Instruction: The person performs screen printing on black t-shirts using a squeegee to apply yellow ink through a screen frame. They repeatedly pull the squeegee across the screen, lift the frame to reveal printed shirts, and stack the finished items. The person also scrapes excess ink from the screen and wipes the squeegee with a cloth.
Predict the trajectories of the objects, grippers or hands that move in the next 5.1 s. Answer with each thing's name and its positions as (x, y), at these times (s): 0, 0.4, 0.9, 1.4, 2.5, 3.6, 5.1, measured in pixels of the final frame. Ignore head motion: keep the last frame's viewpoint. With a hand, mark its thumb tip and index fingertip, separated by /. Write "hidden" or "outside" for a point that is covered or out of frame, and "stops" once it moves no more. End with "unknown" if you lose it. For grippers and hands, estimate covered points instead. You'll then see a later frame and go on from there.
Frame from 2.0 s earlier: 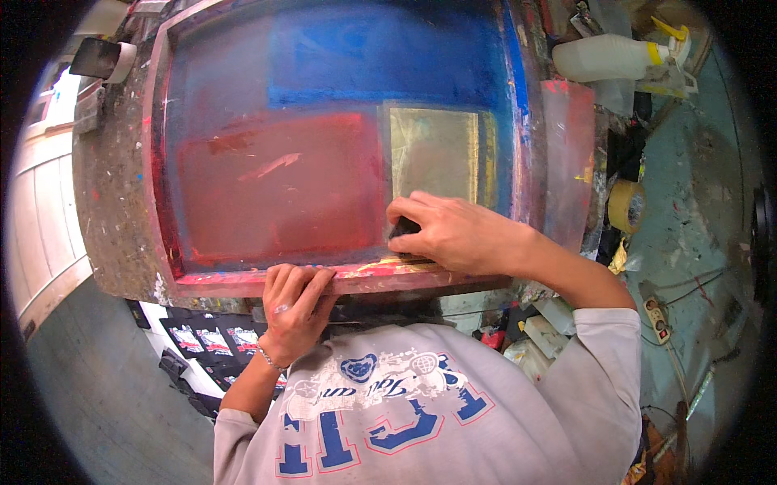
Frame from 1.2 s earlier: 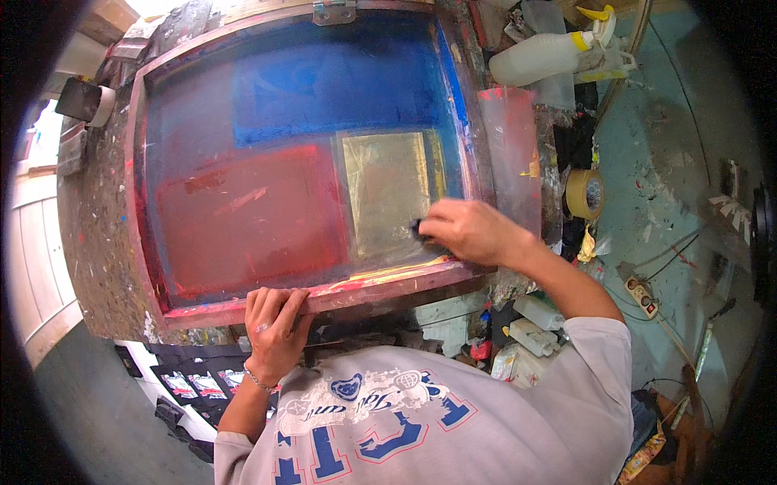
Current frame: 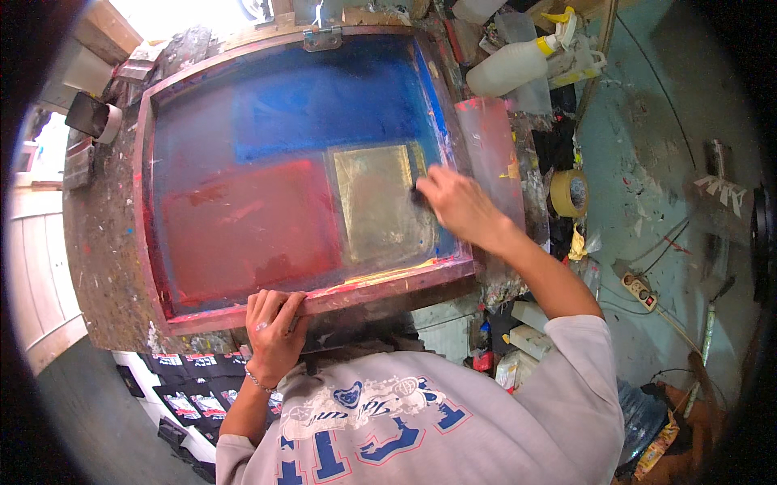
small black cloth: (418, 194) (408, 182) (396, 159) (355, 154) (351, 247) (390, 239) (344, 268)
left hand: (302, 315)/(301, 295) (304, 314)/(304, 296) (309, 315)/(306, 298) (313, 312)/(309, 297) (310, 313)/(307, 295) (328, 295)/(323, 285) (308, 316)/(305, 297)
right hand: (427, 196)/(423, 188) (417, 180)/(407, 172) (402, 167)/(393, 158) (365, 158)/(353, 154) (365, 240)/(356, 241) (392, 248)/(384, 235) (366, 282)/(356, 281)

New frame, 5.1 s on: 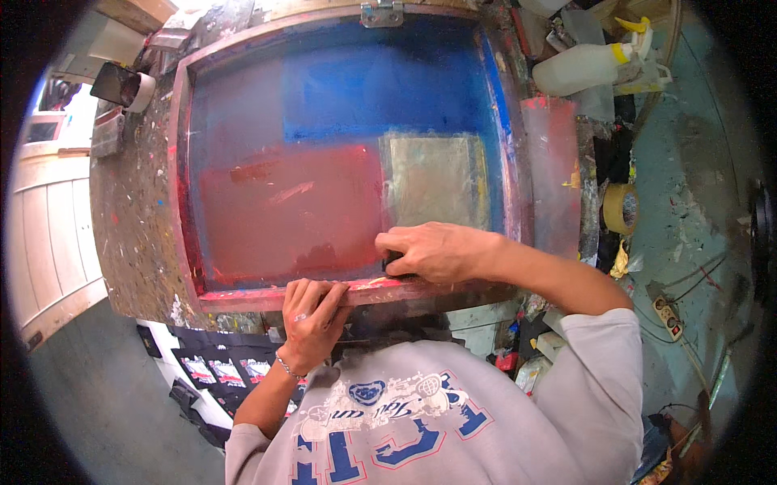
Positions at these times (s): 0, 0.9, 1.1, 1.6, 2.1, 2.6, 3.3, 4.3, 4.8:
small black cloth: (390, 261) (471, 251) (453, 240) (420, 236) (415, 239) (418, 281) (427, 282) (459, 224) (444, 239)
right hand: (412, 278)/(400, 275) (498, 258)/(495, 257) (484, 245)/(467, 238) (431, 244)/(429, 233) (431, 258)/(418, 247) (437, 284)/(423, 284) (448, 281)/(432, 281) (470, 234)/(462, 225) (458, 227)/(450, 221)

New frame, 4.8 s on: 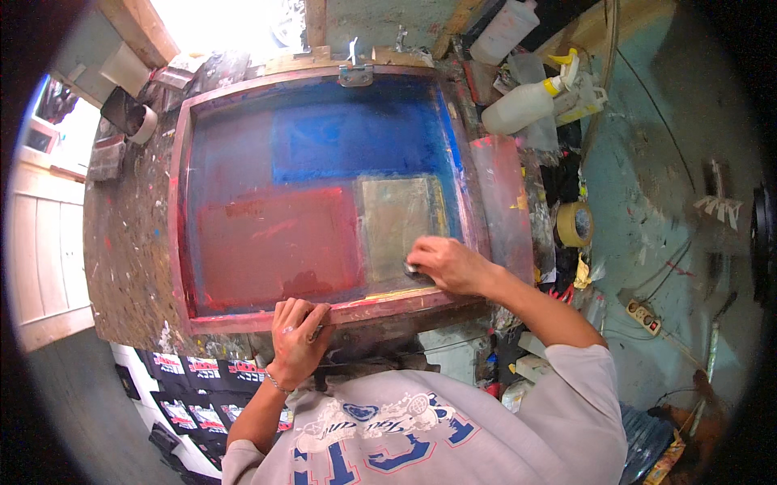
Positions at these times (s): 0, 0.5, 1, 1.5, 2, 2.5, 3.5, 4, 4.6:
small black cloth: (412, 267) (391, 199) (371, 216) (368, 215) (386, 263) (426, 221) (413, 264) (437, 264) (424, 252)
right hand: (424, 255)/(416, 250) (400, 209)/(392, 204) (383, 205)/(378, 201) (378, 219)/(379, 215) (397, 273)/(390, 264) (430, 232)/(424, 216) (422, 255)/(415, 252) (442, 260)/(436, 259) (417, 257)/(412, 251)

